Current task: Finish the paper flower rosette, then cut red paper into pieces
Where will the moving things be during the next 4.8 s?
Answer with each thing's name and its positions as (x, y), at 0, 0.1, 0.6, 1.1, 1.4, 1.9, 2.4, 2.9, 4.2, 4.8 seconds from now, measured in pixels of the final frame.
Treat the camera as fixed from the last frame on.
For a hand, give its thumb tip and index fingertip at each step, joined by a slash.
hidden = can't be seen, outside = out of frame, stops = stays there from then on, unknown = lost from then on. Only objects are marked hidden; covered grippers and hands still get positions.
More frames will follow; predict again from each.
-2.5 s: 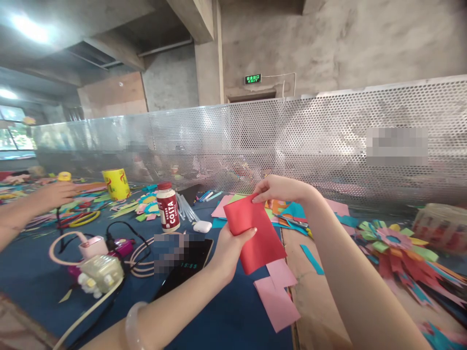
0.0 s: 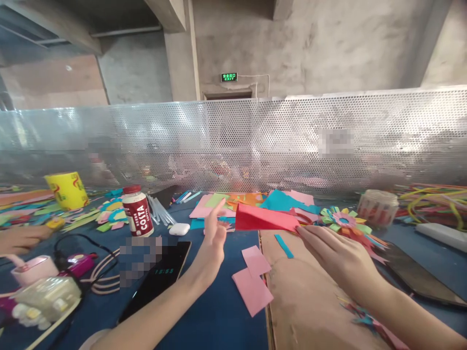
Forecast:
red paper sheet: (264, 220) (264, 232) (269, 262) (270, 263) (269, 263) (269, 262) (269, 262) (269, 261) (272, 271) (260, 271)
right hand: (316, 246)/(295, 235) (314, 244)/(295, 234) (299, 238)/(294, 238) (297, 240)/(294, 235) (298, 239)/(295, 237) (297, 240)/(293, 237) (297, 239)/(295, 237) (297, 239)/(294, 236) (294, 243)/(292, 245) (272, 247)/(268, 252)

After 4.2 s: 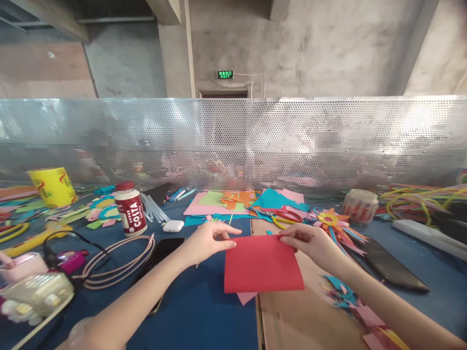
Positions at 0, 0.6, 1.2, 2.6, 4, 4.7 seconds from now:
red paper sheet: (263, 263) (252, 264) (253, 270) (254, 270) (254, 274) (247, 281)
left hand: (237, 244)/(241, 234) (230, 250)/(234, 245) (224, 256)/(236, 253) (232, 254)/(231, 247) (231, 250)/(238, 243) (228, 264)/(234, 275)
right hand: (283, 237)/(281, 239) (263, 241)/(259, 246) outside/(226, 277) (269, 244)/(264, 239) (270, 248)/(268, 245) (256, 293)/(246, 294)

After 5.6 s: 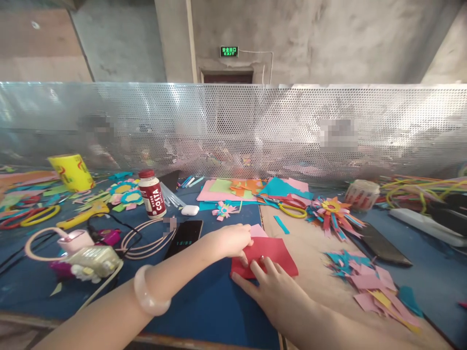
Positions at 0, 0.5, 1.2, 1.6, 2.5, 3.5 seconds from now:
red paper sheet: (264, 257) (263, 255) (262, 258) (264, 257) (283, 211) (290, 271)
left hand: (249, 261)/(246, 252) (247, 276)/(248, 250) (243, 277)/(250, 249) (244, 281)/(254, 246) (281, 235)/(290, 231) (291, 240)/(279, 236)
right hand: (255, 299)/(231, 273) (276, 304)/(253, 279) (306, 301)/(289, 278) (324, 299)/(298, 273) (318, 226)/(286, 214) (332, 251)/(304, 244)

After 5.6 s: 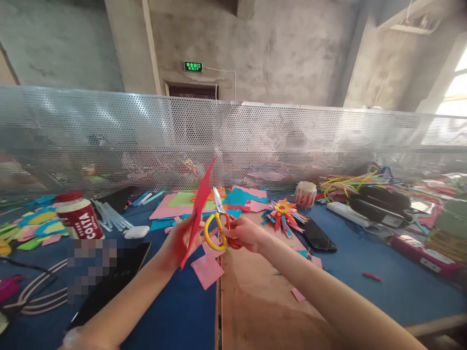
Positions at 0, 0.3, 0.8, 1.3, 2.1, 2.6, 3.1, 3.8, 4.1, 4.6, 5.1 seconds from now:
red paper sheet: (198, 212) (198, 208) (198, 202) (214, 207) (234, 215) (189, 168) (199, 159) (193, 159) (195, 159) (201, 161) (217, 166)
scissors with red and yellow handles: (221, 218) (226, 229) (257, 203) (266, 201) (281, 202) (246, 222) (240, 228) (221, 235) (222, 236) (224, 237) (233, 230)
right hand: (218, 229)/(226, 234) (221, 234)/(230, 231) (248, 218)/(244, 216) (248, 209)/(251, 204) (260, 205)/(262, 205) (238, 226)/(242, 234) (233, 239)/(236, 243) (229, 257)/(227, 250) (224, 260)/(224, 249) (220, 272)/(226, 249) (238, 239)/(231, 243)

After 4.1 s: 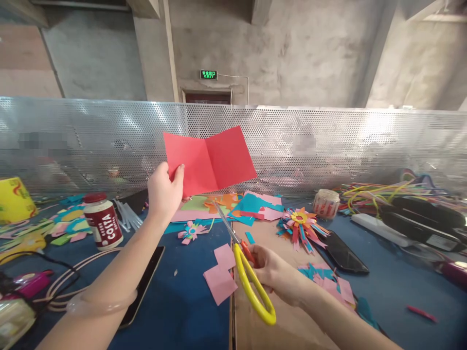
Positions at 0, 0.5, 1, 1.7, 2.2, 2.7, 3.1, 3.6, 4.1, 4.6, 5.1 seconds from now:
red paper sheet: (211, 164) (217, 167) (234, 172) (246, 177) (256, 180) (257, 183) (257, 183) (259, 184) stops
scissors with red and yellow handles: (238, 247) (240, 249) (250, 242) (259, 240) (260, 250) stops
left hand: (185, 168)/(177, 178) (190, 170)/(185, 180) (203, 175)/(197, 188) (214, 180)/(205, 194) (220, 183)/(213, 193) (221, 184)/(214, 195) (221, 185)/(211, 199) (223, 186)/(213, 199) (223, 186)/(213, 201) (227, 188)/(219, 197) (227, 190)/(221, 199)
right hand: (240, 275)/(239, 262) (236, 290)/(241, 262) (255, 254)/(246, 256) (239, 256)/(239, 247) (244, 268)/(248, 257) (245, 267)/(248, 258) (248, 267)/(246, 255) (250, 269)/(248, 257) (248, 270)/(250, 259) (249, 268)/(251, 257) (250, 267)/(256, 262)

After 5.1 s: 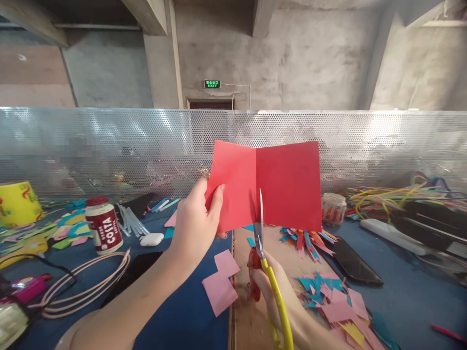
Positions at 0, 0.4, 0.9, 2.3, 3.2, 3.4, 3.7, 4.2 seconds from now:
right hand: (250, 274)/(256, 268) (250, 273)/(256, 271) (252, 266)/(257, 275) (247, 262)/(249, 265) (255, 254)/(252, 264) (255, 254)/(253, 265) (251, 253)/(251, 260) (253, 248)/(253, 262)

